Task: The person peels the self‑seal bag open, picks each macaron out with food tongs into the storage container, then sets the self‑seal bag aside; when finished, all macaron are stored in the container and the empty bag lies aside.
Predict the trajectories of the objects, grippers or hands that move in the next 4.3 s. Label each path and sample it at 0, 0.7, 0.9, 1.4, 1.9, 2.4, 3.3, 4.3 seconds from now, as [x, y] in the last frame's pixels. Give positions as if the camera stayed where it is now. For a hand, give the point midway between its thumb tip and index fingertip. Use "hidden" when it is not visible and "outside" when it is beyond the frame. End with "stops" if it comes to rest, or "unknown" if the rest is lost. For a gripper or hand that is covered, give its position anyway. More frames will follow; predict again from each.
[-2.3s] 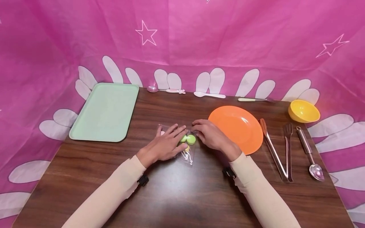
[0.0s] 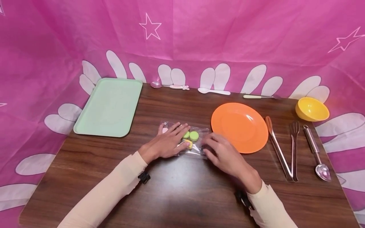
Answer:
metal food tongs: [287, 151] [287, 151] [286, 150] [282, 148] [263, 152] [221, 150] [233, 150] [257, 127]
green macaron: [194, 136] [194, 136] [194, 136] [194, 136] [194, 136] [194, 136] [206, 135] [243, 110]
left hand: [194, 135] [203, 140] [203, 141] [196, 134] stops
right hand: [206, 150] [258, 159] [286, 151] [293, 156] [281, 161] [238, 159] [251, 160] [271, 137]

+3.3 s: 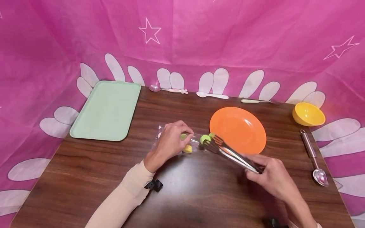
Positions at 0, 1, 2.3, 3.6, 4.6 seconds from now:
metal food tongs: [233, 155] [256, 131] [214, 155] [235, 146] [248, 129]
green macaron: [205, 139] [241, 114] stops
yellow macaron: [188, 149] [188, 149] hidden [212, 132] [240, 137]
right hand: [250, 165] [270, 141] [232, 161] [254, 157] [263, 140]

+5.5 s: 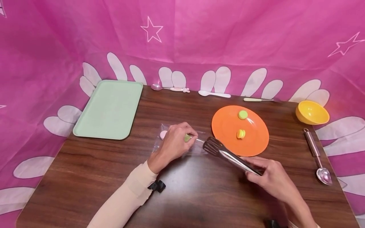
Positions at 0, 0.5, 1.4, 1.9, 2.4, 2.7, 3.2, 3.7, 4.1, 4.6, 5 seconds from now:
metal food tongs: [232, 157] [208, 147] [247, 146] [252, 146] [246, 147] [224, 156] [208, 150] [200, 150] [201, 150] [211, 152] [218, 154]
green macaron: [187, 138] [187, 138] [223, 130] [230, 130] stops
right hand: [249, 167] [225, 155] [266, 159] [270, 158] [265, 159] [241, 165] [226, 158] [216, 157] [216, 156] [227, 160] [233, 162]

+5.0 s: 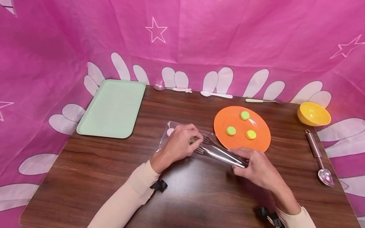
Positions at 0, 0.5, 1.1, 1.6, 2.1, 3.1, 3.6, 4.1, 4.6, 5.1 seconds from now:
metal food tongs: [221, 154] [219, 153] [216, 150] [223, 152] [244, 139] [245, 141] [218, 153] [212, 153] [232, 155] [226, 159]
green macaron: [193, 140] [193, 140] [198, 141] [202, 142] [223, 127] [233, 118] stops
right hand: [235, 162] [237, 159] [233, 157] [238, 158] [262, 152] [264, 151] [235, 159] [229, 160] [247, 164] [243, 167]

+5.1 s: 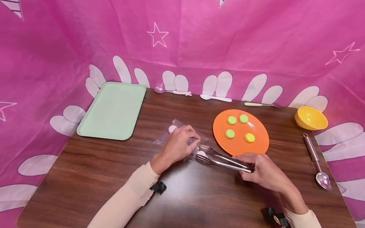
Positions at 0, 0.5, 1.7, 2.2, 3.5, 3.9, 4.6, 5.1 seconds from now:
metal food tongs: [225, 161] [236, 156] [247, 149] [231, 163] [205, 147] [198, 143] [211, 149] [255, 155]
pale pink macaron: [201, 156] [211, 148] [239, 127] stops
pale pink macaron: [172, 129] [172, 129] [172, 129] [172, 129] [172, 129] [172, 129] [208, 135] [229, 138]
right hand: [242, 169] [253, 166] [266, 161] [249, 173] [221, 155] [210, 148] [227, 157] [274, 168]

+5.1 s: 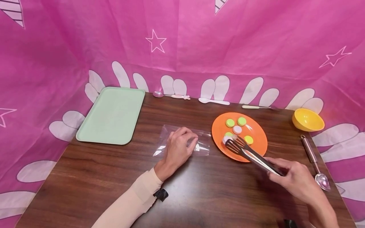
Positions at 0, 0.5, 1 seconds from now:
metal food tongs: [253, 157] [259, 161] [290, 151]
pale pink macaron: [227, 141] [234, 145] [234, 145]
right hand: [273, 169] [280, 175] [300, 161]

